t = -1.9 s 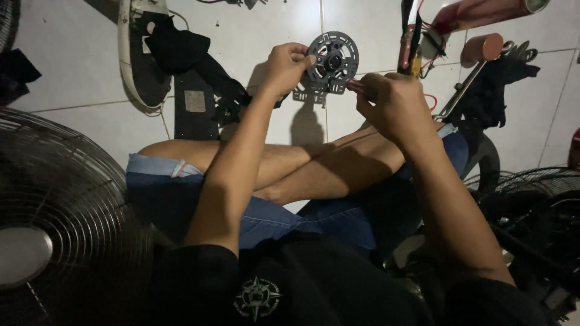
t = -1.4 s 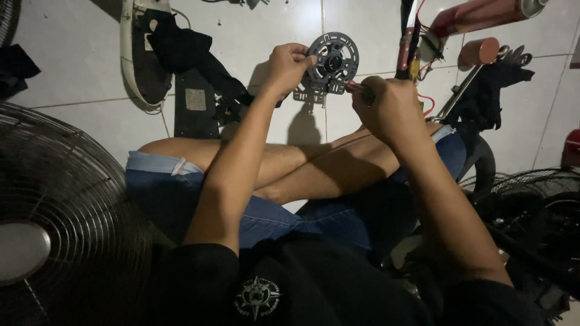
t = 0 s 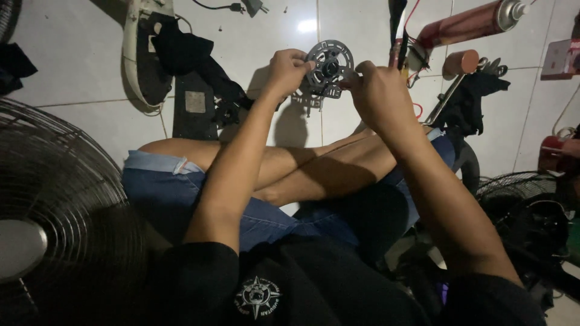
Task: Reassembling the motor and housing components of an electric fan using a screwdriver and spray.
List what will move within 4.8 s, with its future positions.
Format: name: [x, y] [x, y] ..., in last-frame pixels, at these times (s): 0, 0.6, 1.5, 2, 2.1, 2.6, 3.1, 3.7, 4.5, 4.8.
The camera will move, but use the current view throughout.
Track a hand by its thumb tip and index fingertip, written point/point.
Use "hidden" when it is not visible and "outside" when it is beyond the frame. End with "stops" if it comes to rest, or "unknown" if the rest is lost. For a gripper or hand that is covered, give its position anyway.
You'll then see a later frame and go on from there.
black round slotted motor cover: [328, 67] [329, 65] [313, 42] [273, 46] [276, 48] [277, 50] [282, 35] [290, 38] [286, 51] [282, 49]
red-handled screwdriver: [347, 83] [347, 85] [428, 70] [424, 63] [424, 63] [415, 65] [413, 64] [412, 60] stops
left hand: [310, 67]/[307, 59] [311, 65]/[306, 56] [289, 48]/[282, 33] [248, 51]/[247, 42] [251, 52]/[251, 44] [254, 53]/[252, 45] [259, 43]/[257, 27] [280, 64]/[288, 54] [282, 83]/[265, 33] [290, 88]/[261, 22]
right hand: [348, 74]/[359, 77] [353, 84]/[354, 81] [415, 73]/[407, 78] [414, 68]/[407, 75] [412, 68]/[407, 73] [405, 71]/[401, 73] [403, 70]/[400, 75] stops

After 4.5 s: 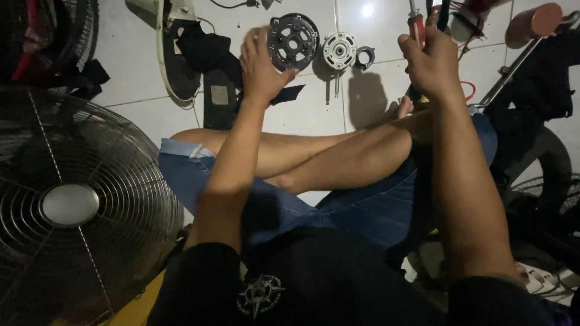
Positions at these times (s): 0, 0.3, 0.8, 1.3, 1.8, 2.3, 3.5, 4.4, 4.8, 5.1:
black round slotted motor cover: [293, 42] [292, 41] [296, 39] [298, 32] [271, 50] [275, 117] [371, 127] outside outside [398, 46]
red-handled screwdriver: [417, 31] [414, 30] [413, 36] [416, 33] [396, 54] [388, 55] hidden [381, 68] stops
left hand: [294, 73]/[269, 28] [307, 78]/[268, 18] [310, 62]/[275, 19] [310, 61]/[280, 23] [291, 81]/[245, 45] [290, 145]/[250, 113] [369, 166]/[341, 92] [369, 108]/[345, 107] [369, 121]/[337, 120] [359, 123]/[323, 120]
right hand: [405, 40]/[407, 46] [402, 41]/[404, 46] [401, 46]/[403, 52] [405, 44]/[409, 51] [395, 70]/[405, 73] [402, 86]/[401, 76] [347, 167]/[415, 97] [526, 111]/outside [521, 95]/outside [381, 87]/[441, 14]

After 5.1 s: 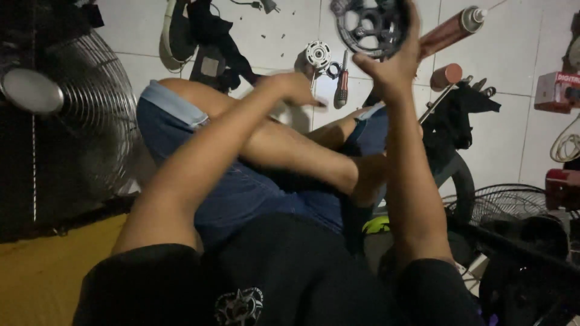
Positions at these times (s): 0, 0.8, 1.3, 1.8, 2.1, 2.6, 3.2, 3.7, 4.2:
black round slotted motor cover: [372, 23] outside outside outside outside outside [293, 31] [287, 55] [291, 60]
silver fan motor: [317, 54] [317, 54] [321, 37] outside outside outside outside stops
black cloth: [208, 27] [208, 27] [208, 27] [208, 27] [208, 27] [208, 27] [208, 27] [208, 27] [200, 14]
left hand: [323, 107]/[292, 101] outside outside outside outside outside [266, 32]/[274, 36] [240, 43]/[224, 23] [237, 63]/[236, 35]
right hand: [352, 58]/[404, 2] [312, 83]/[333, 87] [315, 60]/[310, 65] [335, 15]/[330, 20] [335, 10]/[330, 16] outside/[341, 17] [291, 63]/[318, 6] [291, 80]/[303, 27] [294, 84]/[309, 30]

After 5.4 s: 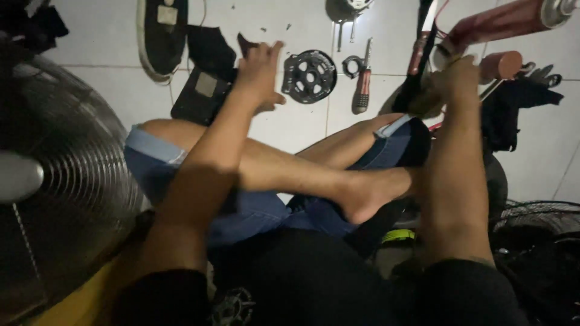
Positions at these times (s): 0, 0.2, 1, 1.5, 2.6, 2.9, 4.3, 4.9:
black round slotted motor cover: [310, 77] [310, 77] [308, 89] [310, 87] [309, 83] [309, 81] [311, 73] [313, 76]
yellow paintbrush: [433, 92] [418, 82] [312, 74] [313, 71] [328, 74] [322, 68] [327, 64] [326, 62]
left hand: [279, 101]/[280, 42] [281, 99]/[291, 41] [285, 95]/[301, 66] [285, 94]/[302, 64] [286, 94]/[298, 61] [288, 87]/[299, 59] [290, 81]/[296, 56] [290, 86]/[302, 56]
right hand: [433, 78]/[461, 65] [463, 46]/outside [322, 75]/[321, 55] [333, 62]/[333, 44] [348, 59]/[348, 47] [342, 56]/[343, 38] [333, 61]/[337, 40] [324, 52]/[339, 37]

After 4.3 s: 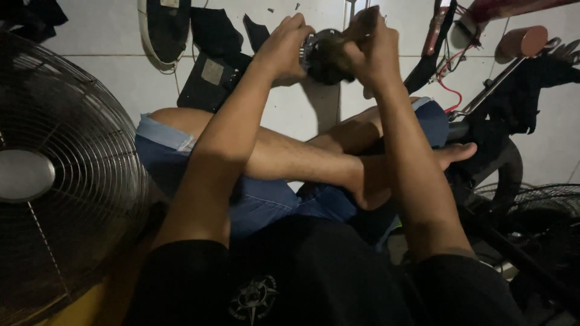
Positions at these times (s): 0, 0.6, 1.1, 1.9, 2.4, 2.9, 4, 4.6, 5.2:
yellow paintbrush: [344, 45] [343, 44] [352, 47] [353, 39] [342, 44] [341, 43] [339, 46] [362, 47] [348, 45]
left hand: [302, 66]/[309, 39] [302, 71]/[315, 39] [307, 75]/[313, 37] [309, 69]/[317, 34] [304, 65]/[319, 31] [303, 67]/[317, 39] [307, 71]/[321, 30] stops
right hand: [349, 43]/[355, 20] [340, 34]/[357, 16] [361, 31]/[374, 2] [365, 25]/[383, 6] [350, 29]/[357, 22] [337, 40]/[353, 21] [349, 27]/[354, 27] [356, 37]/[365, 35] [350, 62]/[347, 26]

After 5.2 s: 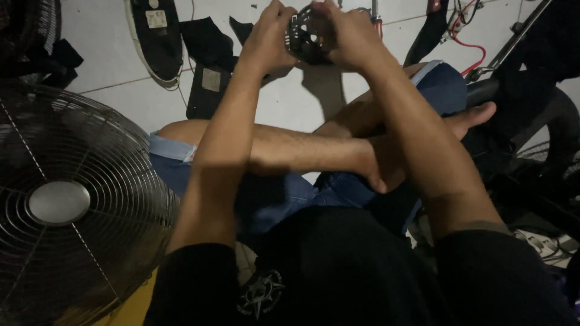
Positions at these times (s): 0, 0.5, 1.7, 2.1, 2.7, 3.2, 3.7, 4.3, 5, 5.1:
black round slotted motor cover: [310, 35] [312, 35] [316, 39] [313, 39] [312, 27] [331, 16] [320, 20] [321, 8] outside outside
yellow paintbrush: [324, 25] [330, 26] [335, 15] [321, 22] [357, 11] outside outside outside hidden hidden
left hand: [295, 57]/[295, 15] [289, 58]/[290, 17] [296, 52]/[295, 27] [297, 61]/[295, 24] [288, 56]/[289, 6] [301, 66]/outside [303, 61]/outside [304, 52]/outside outside outside/[317, 0]
right hand: [332, 42]/[319, 5] [329, 12]/outside [351, 11]/outside [334, 34]/[322, 1] [366, 4]/outside outside outside outside outside outside

